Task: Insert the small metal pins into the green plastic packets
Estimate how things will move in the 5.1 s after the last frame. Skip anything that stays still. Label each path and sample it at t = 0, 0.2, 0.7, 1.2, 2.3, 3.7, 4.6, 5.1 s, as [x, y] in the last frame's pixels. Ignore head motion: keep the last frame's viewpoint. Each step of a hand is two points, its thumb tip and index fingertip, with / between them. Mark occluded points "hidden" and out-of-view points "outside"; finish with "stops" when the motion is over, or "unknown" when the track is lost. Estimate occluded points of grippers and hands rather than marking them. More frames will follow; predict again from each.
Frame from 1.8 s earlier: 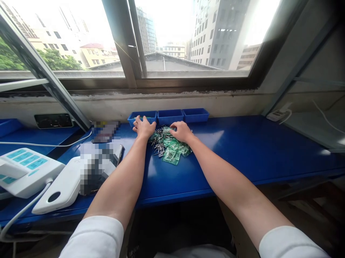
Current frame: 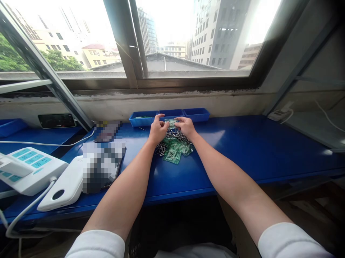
green plastic packet: [171, 124] [172, 120] [150, 114] [143, 116] [148, 116] stops
left hand: [169, 123]/[166, 116] [172, 123]/[170, 122] [153, 119]/[151, 115] [155, 125]/[145, 116] [165, 127]/[164, 126] [170, 123]/[167, 124] [168, 124]/[166, 122] [161, 129]/[160, 126]
right hand: [174, 123]/[174, 120] [174, 122]/[174, 118] [172, 125]/[172, 123] [170, 128]/[170, 125] [170, 131]/[172, 127] [171, 124]/[171, 130] [172, 121]/[172, 123] [183, 122]/[184, 112]

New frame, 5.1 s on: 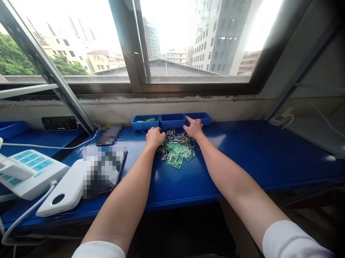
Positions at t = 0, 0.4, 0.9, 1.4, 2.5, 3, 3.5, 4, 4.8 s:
small metal pin: hidden hidden hidden hidden [174, 130] [173, 130] [179, 122] hidden hidden
left hand: [164, 133]/[162, 130] [165, 134]/[164, 133] [167, 135]/[168, 134] [167, 135]/[168, 135] [174, 133]/[175, 131] [172, 132]/[174, 133] [171, 131]/[169, 126] [170, 133]/[170, 131] [172, 136]/[173, 137]
right hand: [185, 126]/[186, 117] [185, 129]/[187, 118] [185, 128]/[187, 118] [187, 129]/[193, 117] [173, 125]/[179, 136] [172, 127]/[174, 131] [180, 124]/[180, 122] [187, 127]/[192, 115] [176, 135]/[176, 134]

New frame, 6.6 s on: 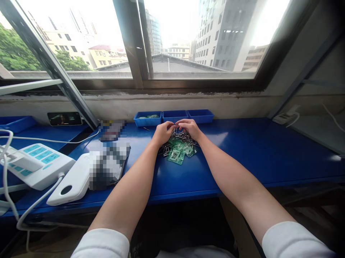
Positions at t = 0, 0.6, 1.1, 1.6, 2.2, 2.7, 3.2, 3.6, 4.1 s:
small metal pin: hidden hidden hidden hidden hidden [174, 125] [176, 122] [189, 112] hidden
left hand: [175, 126]/[175, 126] [169, 130]/[168, 127] [170, 131]/[169, 130] [170, 132]/[170, 131] [172, 131]/[172, 130] [174, 128]/[176, 126] [174, 127]/[173, 123] [169, 127]/[170, 125] [170, 129]/[171, 128]
right hand: [179, 125]/[176, 125] [178, 126]/[179, 115] [175, 127]/[176, 115] [175, 132]/[177, 130] [176, 131]/[176, 133] [174, 126]/[174, 128] [178, 122]/[177, 122] [187, 124]/[188, 114] [184, 125]/[184, 117]

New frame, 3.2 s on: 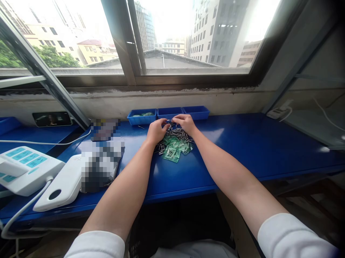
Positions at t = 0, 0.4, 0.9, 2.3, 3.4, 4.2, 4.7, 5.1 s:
small metal pin: [171, 120] [185, 109] hidden hidden hidden hidden hidden hidden
left hand: [169, 124]/[168, 121] [164, 125]/[165, 123] [165, 127]/[166, 126] [168, 125]/[169, 125] [168, 128]/[167, 128] [168, 130]/[170, 130] [169, 130]/[170, 129] [168, 125]/[170, 121]
right hand: [173, 119]/[172, 120] [182, 121]/[184, 111] [179, 122]/[179, 114] [169, 126]/[167, 127] [184, 122]/[187, 112] [170, 131]/[172, 130] [171, 130]/[172, 131] [170, 129]/[170, 127]

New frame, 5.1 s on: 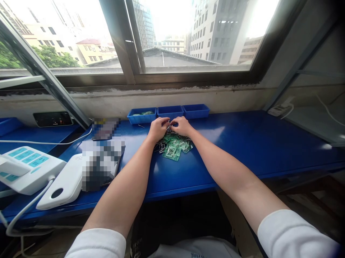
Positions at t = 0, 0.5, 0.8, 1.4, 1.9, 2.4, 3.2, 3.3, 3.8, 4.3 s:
small metal pin: [170, 124] [169, 121] [171, 119] [173, 114] [188, 107] hidden hidden hidden hidden hidden
left hand: [168, 123]/[170, 119] [170, 120]/[166, 120] [168, 119]/[168, 120] [166, 120]/[164, 119] [166, 126]/[164, 124] [169, 128]/[169, 128] [170, 128]/[170, 128] [170, 126]/[171, 126] [169, 124]/[170, 124] [167, 123]/[170, 122]
right hand: [170, 128]/[170, 126] [167, 123]/[169, 125] [172, 118]/[172, 121] [177, 116]/[175, 114] [184, 121]/[187, 109] [175, 124]/[175, 121] [173, 128]/[172, 129] [173, 127]/[172, 127] [171, 126]/[170, 127] [172, 122]/[171, 122]

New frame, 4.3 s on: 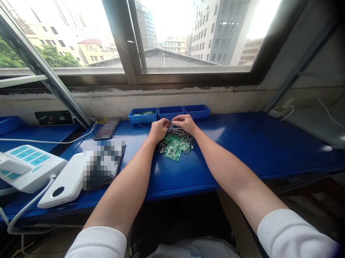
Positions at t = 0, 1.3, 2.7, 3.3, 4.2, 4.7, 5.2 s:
left hand: [168, 124]/[171, 123] [169, 129]/[168, 128] [168, 124]/[167, 129] [169, 121]/[169, 124] [168, 128]/[167, 128] stops
right hand: [173, 122]/[172, 122] [183, 121]/[187, 110] [171, 127]/[170, 127] [171, 122]/[171, 123] [184, 122]/[187, 109] [171, 129]/[172, 126] [171, 130]/[171, 131]

